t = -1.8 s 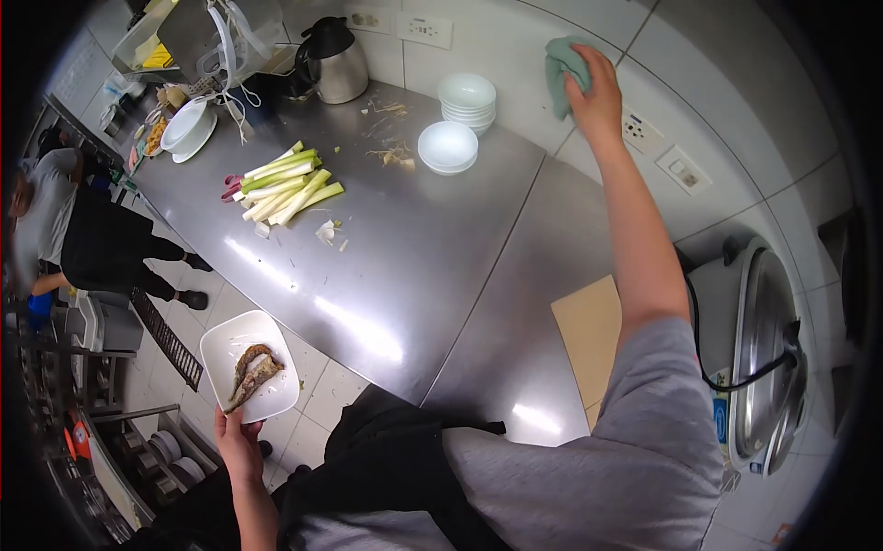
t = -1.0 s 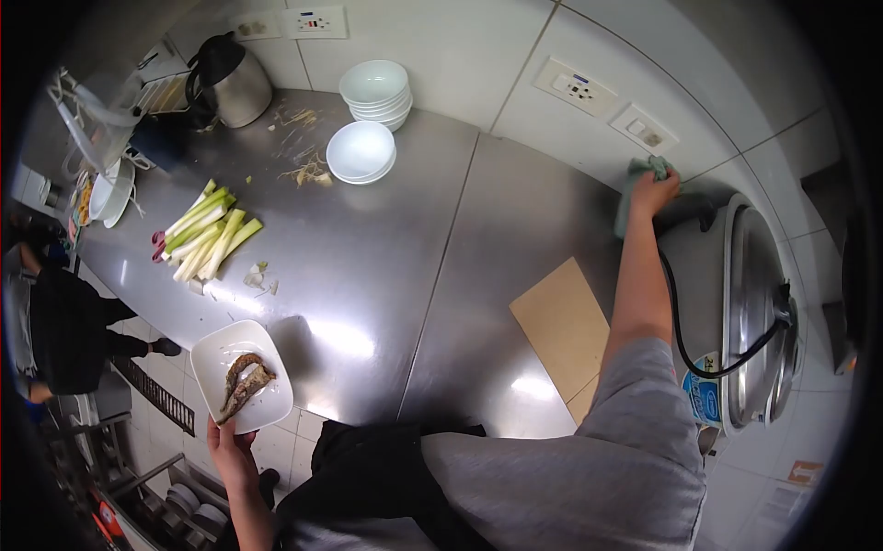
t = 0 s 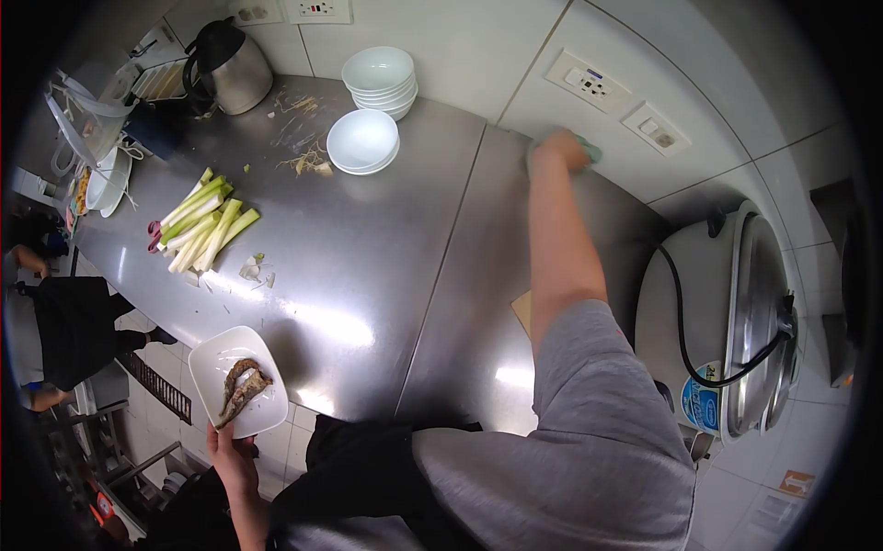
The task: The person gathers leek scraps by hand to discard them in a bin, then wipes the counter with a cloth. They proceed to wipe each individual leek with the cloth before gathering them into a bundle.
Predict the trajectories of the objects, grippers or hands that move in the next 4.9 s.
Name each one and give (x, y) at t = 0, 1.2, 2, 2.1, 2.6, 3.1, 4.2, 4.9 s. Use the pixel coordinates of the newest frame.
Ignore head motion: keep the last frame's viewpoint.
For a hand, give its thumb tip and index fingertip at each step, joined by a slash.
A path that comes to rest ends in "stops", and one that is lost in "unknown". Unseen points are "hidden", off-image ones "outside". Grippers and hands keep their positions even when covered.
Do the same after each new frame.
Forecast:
green cloth: (566, 149) (418, 365) (473, 417) (471, 414) (474, 408) (478, 409) (439, 390) (340, 111)
square white dish with fish: (239, 382) (269, 346) (487, 283) stops
short stack of white bowls: (363, 141) (363, 141) (363, 143) (364, 140) (542, 164) (569, 171) stops
tall stack of white bowls: (381, 80) (381, 80) (381, 80) (381, 80) (381, 80) (382, 80) (525, 136) (525, 136)
left hand: (227, 423)/(222, 406) (241, 380)/(242, 355) (342, 158)/(331, 168) (347, 155)/(341, 156) (526, 164)/(519, 164) (360, 82)/(350, 88) (249, 276)/(238, 210) (218, 322)/(201, 289)
right hand: (565, 141)/(573, 142) (363, 388)/(344, 355) (459, 440)/(464, 414) (453, 440)/(463, 412) (453, 433)/(469, 405) (454, 433)/(472, 405) (419, 425)/(449, 381) (340, 102)/(355, 85)

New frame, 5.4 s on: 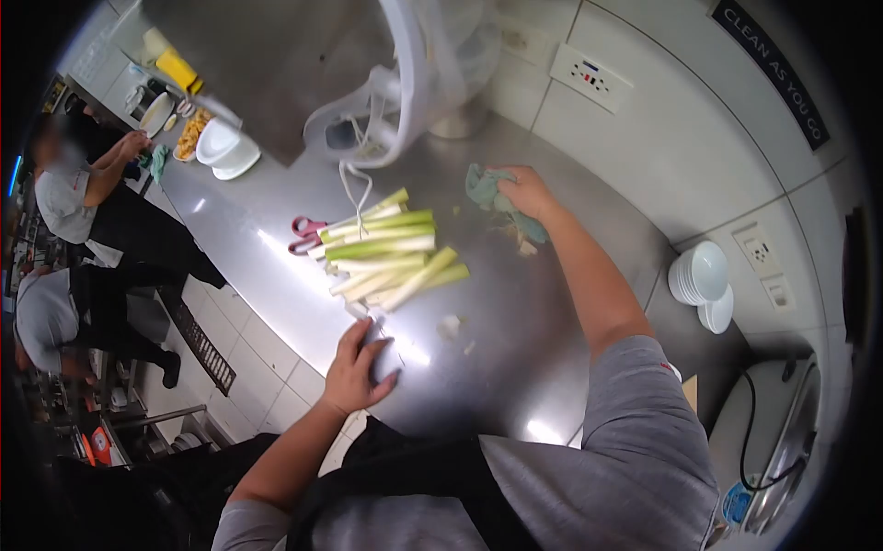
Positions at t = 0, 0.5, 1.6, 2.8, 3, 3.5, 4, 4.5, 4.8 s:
green cloth: (497, 197) (495, 354) (473, 238) (492, 361) (443, 350) (360, 447) (505, 359) (336, 333) (321, 366)
leek scraps: (521, 240) (489, 393) (475, 386) (475, 386) (429, 381) (412, 422) (398, 454) (357, 421) (348, 409)
left hand: (393, 372)/(385, 340) (393, 377)/(384, 346) (383, 371)/(385, 339) (350, 370)/(362, 366) (348, 412)/(366, 428) (394, 416)/(408, 431) (400, 439)/(421, 456) (354, 404)/(379, 417) (349, 392)/(372, 408)
right hand: (497, 183)/(489, 173) (512, 336)/(500, 329) (471, 235)/(455, 220) (497, 355)/(498, 328) (457, 353)/(446, 332) (383, 459)/(363, 445) (508, 354)/(504, 330) (337, 335)/(329, 311) (336, 368)/(320, 356)

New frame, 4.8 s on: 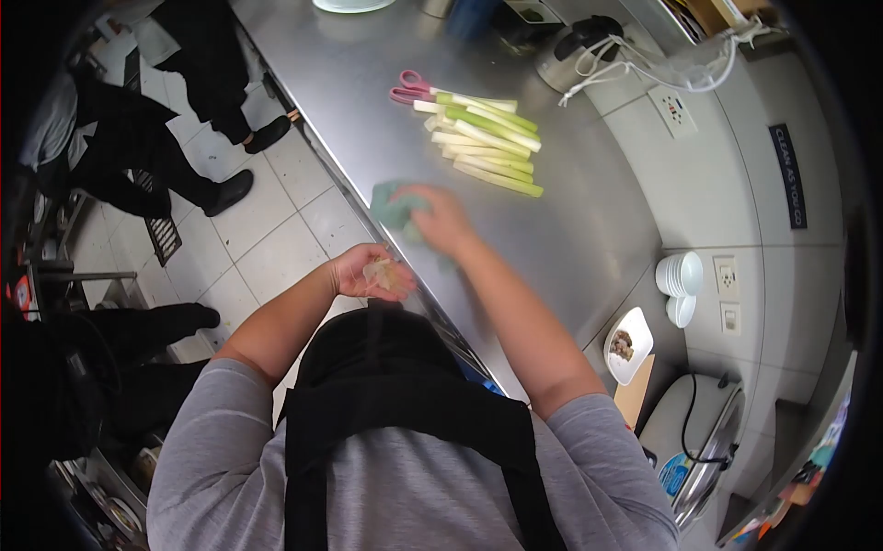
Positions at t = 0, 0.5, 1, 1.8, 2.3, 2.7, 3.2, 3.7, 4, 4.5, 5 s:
green cloth: (397, 208) (501, 354) (585, 427) (369, 215) (525, 84) (433, 47) (315, 50) (291, 42) (295, 43) stops
leek scraps: (382, 274) (400, 310) (417, 339) (191, 328) (155, 276) (164, 185) (267, 127) (221, 134) (151, 182) (87, 205) (71, 198)
left hand: (391, 255)/(410, 279) (410, 293)/(424, 312) (418, 320)/(440, 334) (175, 317)/(187, 308) (142, 264)/(150, 250) (156, 168)/(167, 159) (264, 115)/(283, 116) (217, 128)/(233, 120) (142, 180)/(154, 167) (80, 205)/(84, 191) (63, 200)/(65, 190)
right hand: (417, 214)/(401, 197) (524, 367)/(515, 346) (567, 434)/(593, 423) (389, 210)/(386, 173) (513, 61)/(538, 70) (401, 45)/(436, 31) (311, 66)/(304, 42) (275, 42)/(274, 17) (232, 54)/(242, 27) (206, 127)/(215, 120) (180, 107)/(188, 103)

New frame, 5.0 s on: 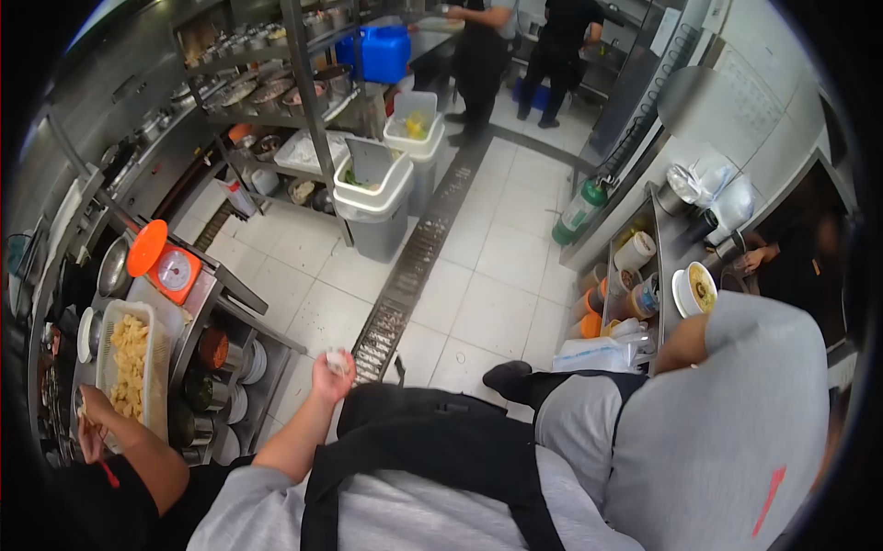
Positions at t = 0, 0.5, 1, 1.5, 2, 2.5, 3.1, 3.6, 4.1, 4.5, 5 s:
leek scraps: (337, 362) (359, 185) hidden hidden hidden hidden hidden hidden hidden hidden hidden
left hand: (325, 350)/(339, 347) (348, 170)/(358, 177) (395, 219)/(399, 211) (494, 269)/(491, 261) (495, 395)/(493, 383) (478, 406)/(493, 408) outside outside unknown
right hand: (515, 462)/(521, 453) (491, 416)/(501, 415) (373, 428)/(377, 443) (370, 473)/(369, 482) (393, 549)/outside (342, 511)/(347, 515) outside outside unknown

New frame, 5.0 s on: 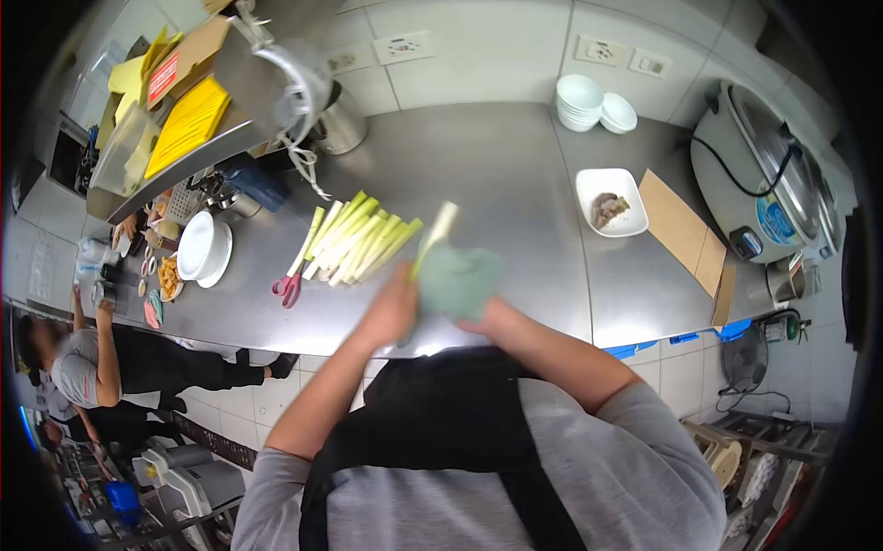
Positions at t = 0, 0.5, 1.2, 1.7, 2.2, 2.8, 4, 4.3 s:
green cloth: (455, 281) (512, 218) (530, 245) (517, 312) (475, 229) (538, 248) (401, 306) (459, 252)
trimmed leek: (437, 231) (489, 286) (452, 253) (421, 257) stops
trimmed leek: hidden hidden hidden hidden (444, 294) (445, 255) (429, 253) (436, 248)
left hand: (414, 283)/(415, 264) (440, 323)/(445, 321) (433, 277)/(434, 289) (344, 249)/(336, 240) (424, 316)/(414, 308) (438, 270)/(425, 279) (415, 317)/(410, 284) (413, 321)/(415, 301)
right hand: (448, 263)/(430, 260) (516, 183)/(499, 189) (554, 225)/(529, 223) (568, 297)/(536, 274) (491, 198)/(478, 197) (568, 226)/(536, 224) (401, 280)/(407, 264) (492, 211)/(476, 213)

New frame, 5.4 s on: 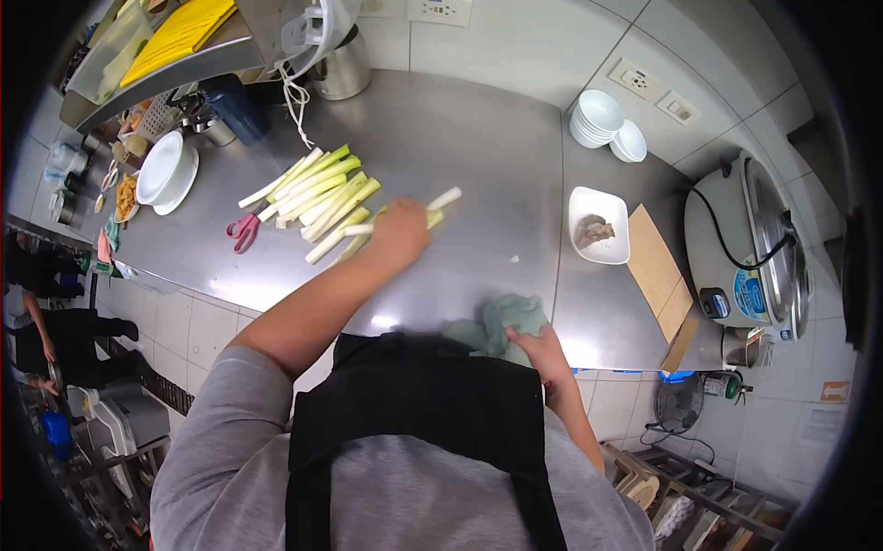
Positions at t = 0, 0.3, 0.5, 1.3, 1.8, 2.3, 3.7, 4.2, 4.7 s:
green cloth: (502, 326) (521, 254) (490, 293) (362, 279) (362, 317) (439, 257) (380, 259) (375, 266) (424, 291)
trimmed leek: (441, 201) (490, 180) (479, 197) stops
trimmed leek: (433, 219) (490, 197) (479, 213) stops
trimmed leek: (370, 229) (434, 213) (443, 184) stops
trimmed leek: (353, 248) (353, 248) (330, 261) (397, 228) (354, 248) (408, 217) (461, 199) stops
trimmed leek: hidden hidden hidden hidden hidden hidden (361, 279) (360, 312) (438, 241)
left hand: (427, 232)/(418, 213) (487, 215)/(475, 186) (393, 247)/(384, 216) (348, 303)/(351, 288) (372, 244)/(383, 273) (423, 180)/(440, 181) (350, 314)/(341, 302) (350, 328)/(349, 309) (392, 319)/(385, 336)
right hand: (509, 325)/(510, 308) (520, 270)/(528, 245) (497, 315)/(499, 278) (368, 256)/(371, 245) (347, 309)/(348, 288) (430, 285)/(446, 251) (378, 235)/(390, 225) (409, 232)/(407, 224) (406, 286)/(402, 272)

